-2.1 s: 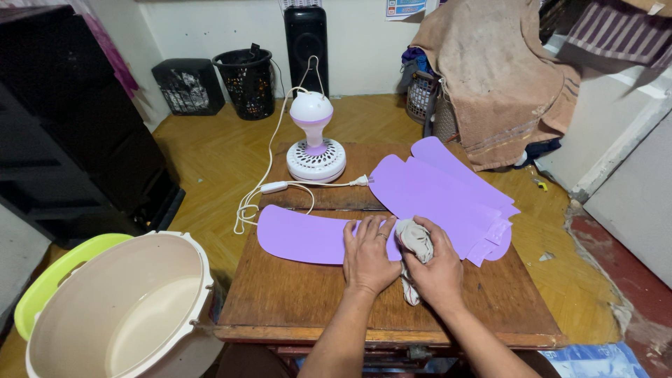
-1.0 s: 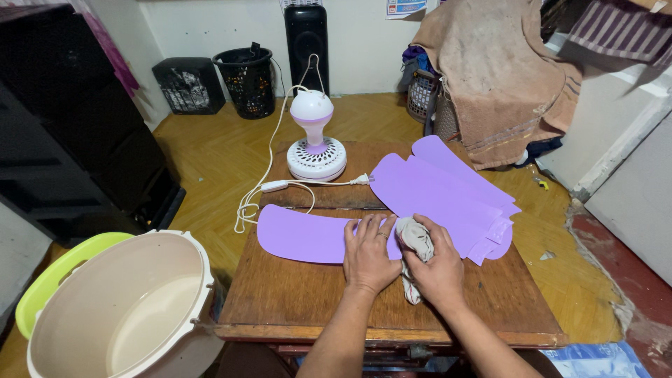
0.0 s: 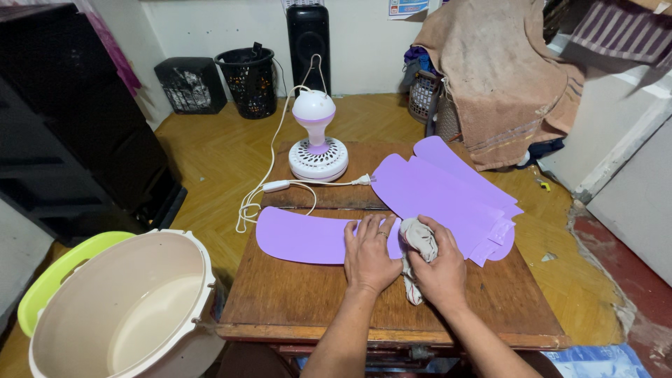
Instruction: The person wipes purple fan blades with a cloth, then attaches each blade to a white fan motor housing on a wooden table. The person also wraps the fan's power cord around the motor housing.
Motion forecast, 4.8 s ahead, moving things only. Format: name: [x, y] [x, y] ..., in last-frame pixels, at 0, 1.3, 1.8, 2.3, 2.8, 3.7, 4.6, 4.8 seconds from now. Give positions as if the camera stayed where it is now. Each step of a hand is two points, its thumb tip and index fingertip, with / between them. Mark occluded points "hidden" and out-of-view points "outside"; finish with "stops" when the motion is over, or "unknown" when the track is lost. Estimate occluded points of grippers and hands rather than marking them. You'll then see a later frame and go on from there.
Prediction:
grey-white cleaning cloth: [418, 249] [420, 250] [419, 250] [421, 248] [429, 247] [428, 248] [306, 211] [350, 205]
purple fan blade: [324, 239] [324, 240] [327, 239] [327, 239] [328, 212] [342, 233] [363, 235] [336, 242]
left hand: [397, 255]/[392, 216] [400, 252]/[392, 216] [397, 254]/[395, 218] [403, 254]/[394, 217] [397, 216]/[381, 172] [276, 223]/[278, 212] [259, 237]/[288, 220] [255, 239]/[283, 224]
right hand: [414, 251]/[423, 218] [416, 246]/[428, 217] [414, 250]/[422, 221] [419, 249]/[428, 220] [438, 233]/[454, 219] [434, 237]/[449, 218] [308, 226]/[311, 196] [351, 216]/[354, 190]

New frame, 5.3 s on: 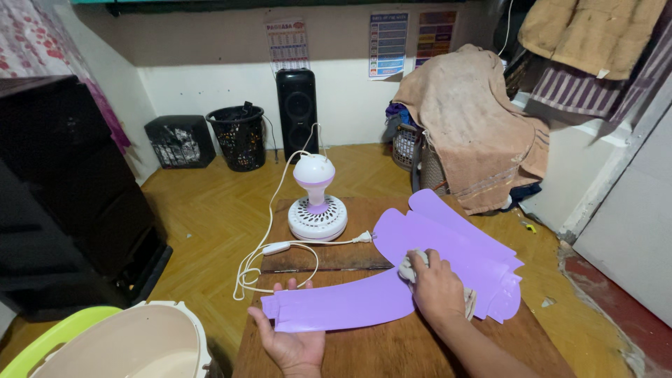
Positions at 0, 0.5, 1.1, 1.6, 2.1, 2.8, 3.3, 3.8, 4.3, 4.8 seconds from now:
grey-white cleaning cloth: [413, 269] [449, 288] [469, 325] [463, 305] [447, 334] [440, 323] [425, 306] [385, 309] [417, 336] [408, 326]
purple fan blade: [346, 305] [301, 291] [299, 301] [314, 294] [329, 302] [372, 375] stops
left hand: [249, 310]/[279, 284] [185, 283]/[224, 254] [186, 272]/[223, 249] [205, 280]/[235, 255] [264, 287]/[245, 301] [380, 306]/[366, 286] [371, 298]/[377, 288] [349, 268]/[364, 271] [346, 306]/[348, 277] [335, 307]/[340, 279]
right hand: [416, 280]/[412, 254] [454, 294]/[443, 264] [467, 329]/[451, 297] [480, 254]/[457, 262] [453, 285]/[438, 291] [452, 296]/[434, 284] [462, 257]/[448, 250] [477, 263]/[467, 269] [479, 271]/[476, 270] [475, 308]/[467, 283]

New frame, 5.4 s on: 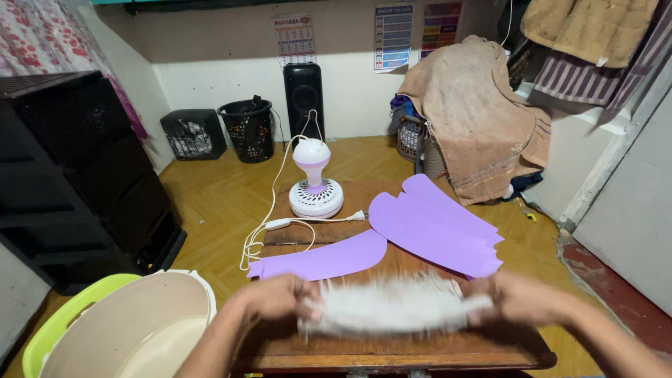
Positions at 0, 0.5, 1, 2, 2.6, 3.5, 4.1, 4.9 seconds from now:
grey-white cleaning cloth: [394, 307] [390, 310] [386, 306] [375, 284] [379, 302] [449, 294] [500, 312] [469, 299]
left hand: [319, 319]/[322, 309] [329, 285]/[315, 273] [393, 338]/[370, 287] [357, 268]/[355, 248] [297, 257]/[316, 250] [308, 272]/[316, 266] [317, 272]/[321, 267] [312, 267]/[304, 257]
right hand: [471, 324]/[466, 316] [447, 282]/[447, 259] [381, 324]/[377, 282] [382, 296]/[382, 266] [379, 331]/[378, 288] [450, 325]/[438, 284] [443, 299]/[443, 274] [428, 271]/[427, 242]

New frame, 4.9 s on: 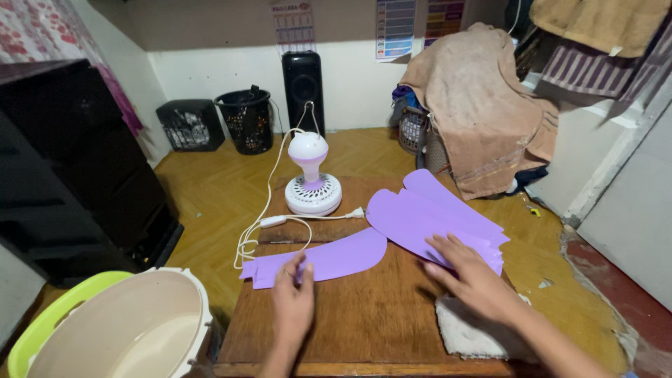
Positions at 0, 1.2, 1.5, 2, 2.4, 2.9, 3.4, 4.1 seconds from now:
purple fan blade: [320, 261] [307, 251] [295, 243] [300, 246] [333, 253] [368, 243] [402, 229] [404, 240]
left hand: [310, 267]/[302, 255] [240, 243]/[245, 243] [220, 233]/[226, 230] [229, 233]/[231, 225] [260, 238]/[258, 229] [292, 214]/[297, 213] [300, 193]/[287, 187] [324, 180]/[308, 183]
right hand: [431, 272]/[430, 242] [340, 278]/[338, 256] [346, 270]/[342, 244] [332, 267]/[323, 225] [347, 292]/[343, 225] [377, 277]/[380, 219] [394, 214]/[385, 234] [408, 232]/[398, 233]

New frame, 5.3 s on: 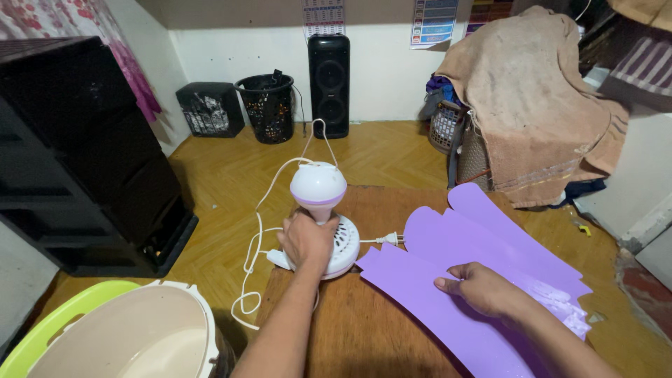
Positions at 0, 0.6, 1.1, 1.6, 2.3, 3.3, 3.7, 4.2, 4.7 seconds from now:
purple fan blade: [446, 310] [442, 279] [463, 302] [471, 313] [497, 298] [491, 274] [490, 263] [503, 265] [503, 257]
white fan motor housing with cord: [321, 227] [313, 235] [327, 236] [327, 231] [333, 225] stops
left hand: [338, 221]/[313, 219] [329, 225]/[305, 230] [343, 224]/[325, 225] [339, 216]/[328, 216] [347, 213]/[337, 218] [351, 214]/[328, 227] [352, 217]/[333, 223] stops
right hand: [436, 282]/[441, 286] [428, 238]/[439, 236] [453, 271]/[464, 264] [444, 275]/[450, 277] [448, 261]/[453, 262] [451, 249]/[441, 230] [443, 290]/[434, 220] [439, 286]/[431, 224] [430, 277]/[426, 221]

